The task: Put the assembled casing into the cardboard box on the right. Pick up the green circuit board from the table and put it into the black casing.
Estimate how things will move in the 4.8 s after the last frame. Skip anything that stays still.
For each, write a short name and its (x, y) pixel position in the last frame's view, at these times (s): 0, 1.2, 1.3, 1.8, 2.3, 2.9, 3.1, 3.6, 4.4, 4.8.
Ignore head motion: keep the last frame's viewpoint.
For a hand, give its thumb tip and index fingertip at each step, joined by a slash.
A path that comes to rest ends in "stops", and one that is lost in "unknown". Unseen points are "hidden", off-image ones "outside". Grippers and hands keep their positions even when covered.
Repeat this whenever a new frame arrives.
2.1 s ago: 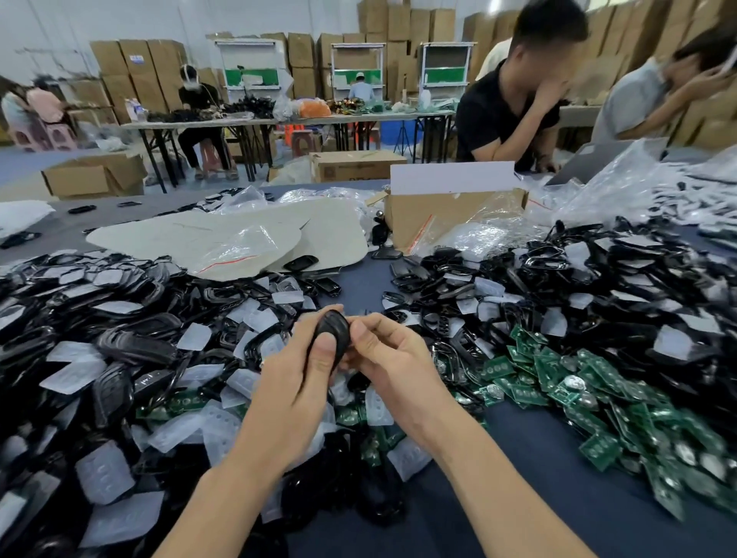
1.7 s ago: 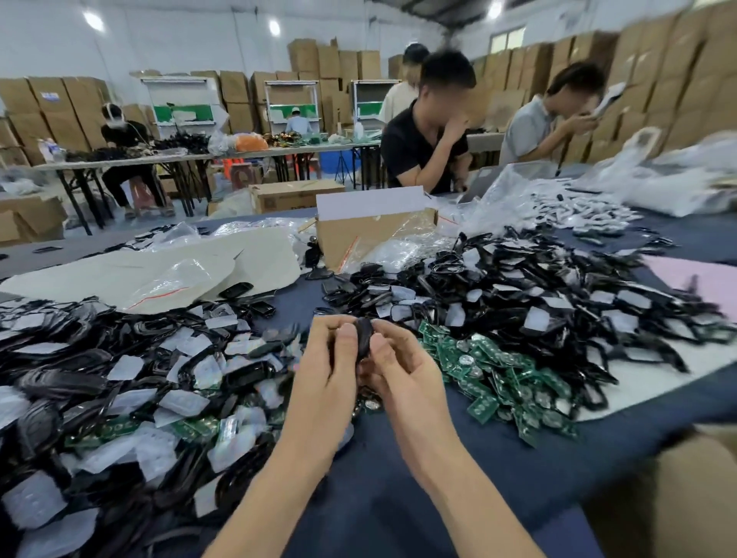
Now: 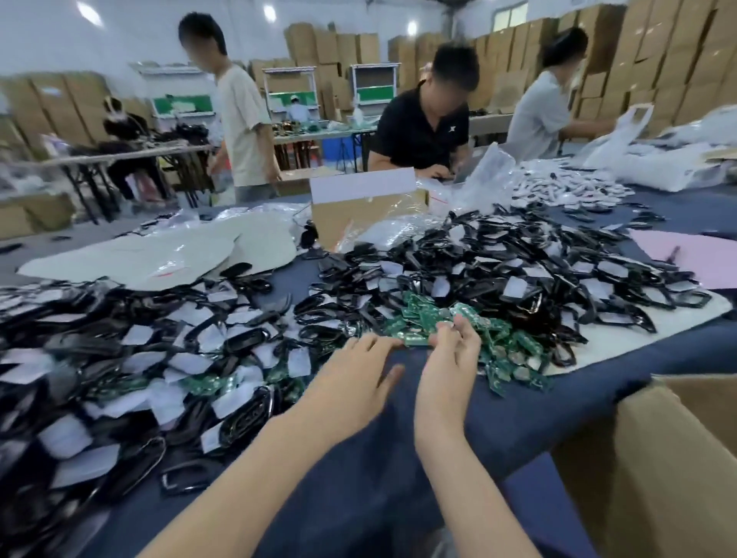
black casing half: hidden hidden (268, 302) (268, 302) (273, 295) (325, 287) (337, 291) (385, 261) (393, 265) (374, 262)
left hand: (402, 363)/(402, 337) (282, 355)/(267, 312) (276, 351)/(263, 310) (243, 334)/(232, 296) (277, 354)/(272, 329) (292, 358)/(283, 333) (307, 345)/(300, 319) (323, 295)/(316, 301) (363, 256)/(366, 260) (318, 288)/(318, 281)
right hand: (446, 325)/(449, 310) (281, 313)/(279, 302) (280, 315)/(279, 307) (281, 311)/(281, 308) (280, 293)/(274, 288) (322, 268)/(320, 276) (334, 274)/(330, 269) (390, 248)/(382, 240) (393, 267)/(389, 264) (374, 269)/(371, 258)

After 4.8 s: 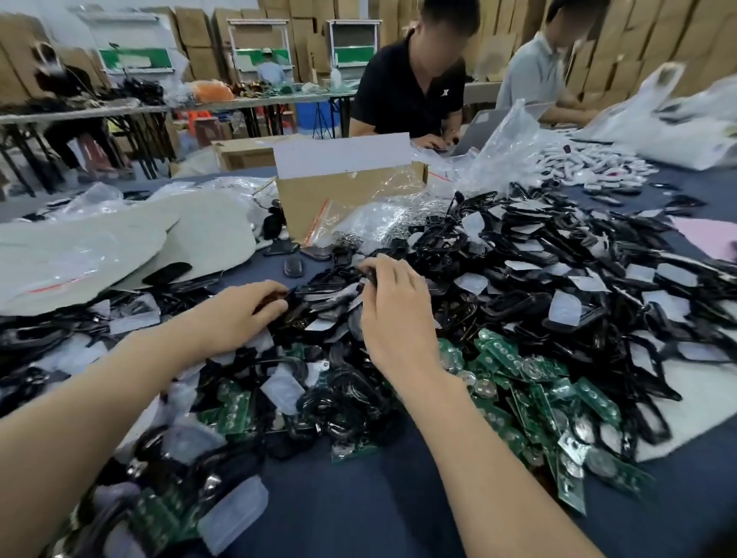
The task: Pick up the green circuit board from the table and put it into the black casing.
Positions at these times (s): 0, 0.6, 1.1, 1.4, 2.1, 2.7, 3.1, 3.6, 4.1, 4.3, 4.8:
black casing half: (368, 273) (331, 302) (375, 310) (375, 296) (332, 296) (303, 327) (303, 329) (251, 347) (226, 359) (222, 360) (212, 365)
green circuit board: hidden hidden hidden hidden hidden (211, 359) (206, 357) (208, 368) (226, 366) (223, 367) (218, 366)
left hand: (285, 305)/(286, 292) (349, 425)/(330, 354) (311, 434)/(311, 422) (264, 448)/(272, 423) (325, 426)/(291, 439) (212, 370)/(217, 324) (206, 359)/(218, 340) (199, 354)/(188, 336) (216, 361)/(205, 353) (215, 361)/(208, 352) (213, 355)/(184, 334)
right hand: (368, 283)/(362, 264) (318, 297)/(311, 273) (367, 311)/(386, 273) (366, 295)/(399, 256) (334, 306)/(313, 300) (286, 336)/(283, 312) (294, 328)/(274, 333) (253, 377)/(230, 358) (237, 384)/(204, 373) (234, 384)/(204, 375) (227, 388)/(196, 374)

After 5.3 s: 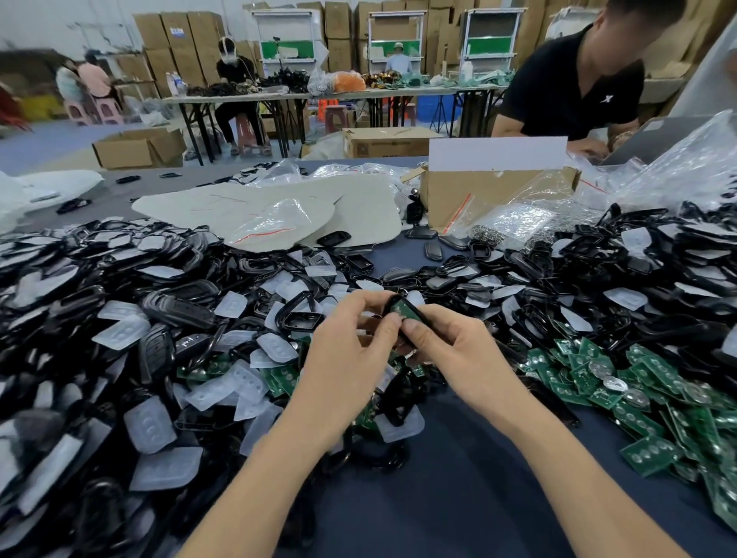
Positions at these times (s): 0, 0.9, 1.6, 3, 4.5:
black casing half: (407, 316) (358, 303) (362, 303) (373, 322) (363, 311)
green circuit board: (405, 314) (357, 295) (359, 293) hidden (360, 310)
black casing cover with grey button pad: hidden hidden (197, 291) (361, 297) (310, 285)
left hand: (397, 313)/(399, 299) (186, 307)/(195, 308) (199, 303)/(218, 286) (345, 291)/(371, 278) (303, 280)/(308, 275)
right hand: (405, 319)/(390, 316) (354, 297)/(351, 288) (355, 294)/(351, 285) (370, 280)/(351, 280) (344, 312)/(343, 300)

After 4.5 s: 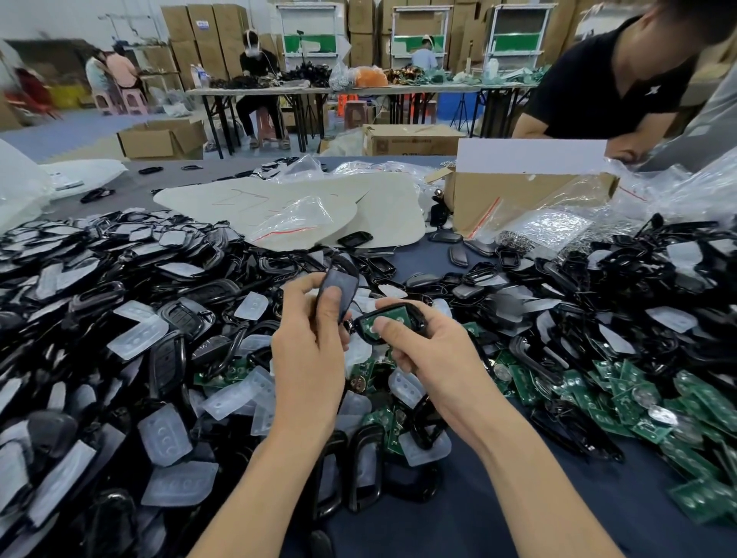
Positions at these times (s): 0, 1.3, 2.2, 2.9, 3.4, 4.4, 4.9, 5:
black casing half: (391, 322) (423, 319) (422, 326) (404, 324) (405, 321) (392, 316) stops
green circuit board: (388, 321) (425, 316) (424, 321) (404, 322) (401, 319) (391, 312) stops
black casing cover with grey button pad: (337, 292) (391, 314) (386, 317) (364, 303) (375, 306) (365, 298) (369, 299) (376, 300)
left hand: (331, 287)/(336, 282) (364, 322)/(396, 292) (383, 320)/(397, 303) (364, 311)/(361, 299) (375, 316)/(371, 305) (362, 306)/(357, 302) (365, 310)/(359, 302) (370, 314)/(370, 306)
right hand: (371, 321)/(371, 309) (394, 302)/(389, 316) (395, 301)/(385, 323) (393, 322)/(376, 316) (385, 324)/(375, 323) (382, 311)/(364, 306) (382, 311)/(369, 307) (383, 310)/(370, 312)

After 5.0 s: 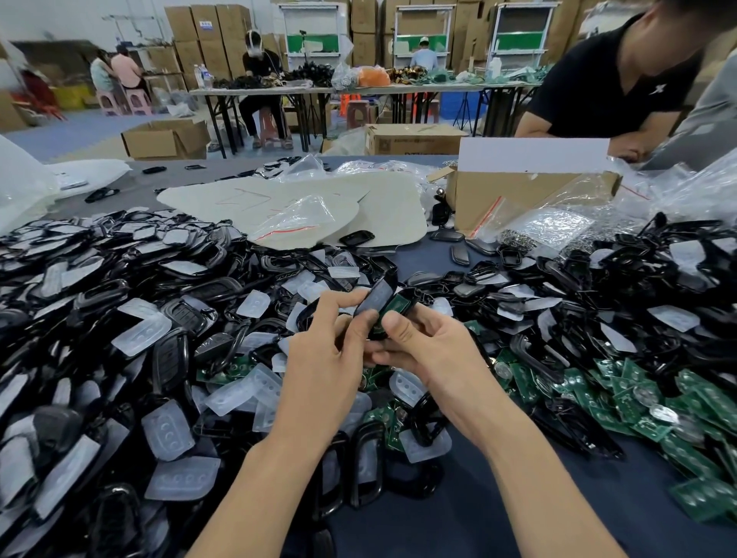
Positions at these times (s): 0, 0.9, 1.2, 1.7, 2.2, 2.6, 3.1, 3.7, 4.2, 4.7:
black casing half: (395, 313) (386, 317) (384, 318) (380, 318) (390, 314) (394, 309) (402, 300) (389, 311) (393, 310) (390, 319)
black casing cover with grey button pad: (375, 298) (381, 310) (383, 314) (379, 313) (390, 309) (394, 304) (401, 295) (388, 306) (393, 304) (390, 313)
left hand: (370, 312)/(370, 304) (366, 332)/(393, 296) (348, 340)/(388, 295) (387, 321)/(387, 285) (354, 335)/(379, 294) (377, 323)/(377, 286) (357, 291)/(384, 321) (365, 298)/(374, 302) (381, 304)/(388, 290) (386, 311)/(383, 310)
right hand: (382, 308)/(369, 310) (396, 297)/(352, 319) (395, 296)/(360, 321) (391, 298)/(370, 302) (368, 307)/(369, 299) (388, 297)/(381, 297) (419, 284)/(395, 288) (390, 304)/(382, 285) (398, 307)/(391, 292) (394, 313)/(382, 304)

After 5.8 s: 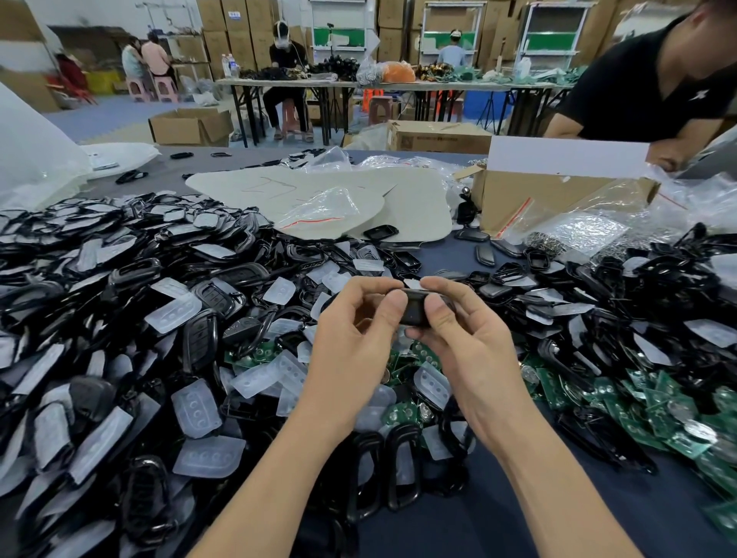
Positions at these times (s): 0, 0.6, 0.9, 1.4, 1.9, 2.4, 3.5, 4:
left hand: (399, 292)/(406, 288) (410, 300)/(417, 283) (397, 301)/(414, 282) (413, 303)/(411, 279) (396, 305)/(405, 285) (408, 318)/(423, 277) (413, 320)/(412, 285) (408, 323)/(417, 291)
right hand: (427, 296)/(417, 282) (428, 299)/(415, 289) (418, 308)/(419, 293) (419, 308)/(420, 279) (433, 294)/(407, 273) (421, 297)/(395, 286) (420, 304)/(394, 299) (419, 308)/(389, 302)

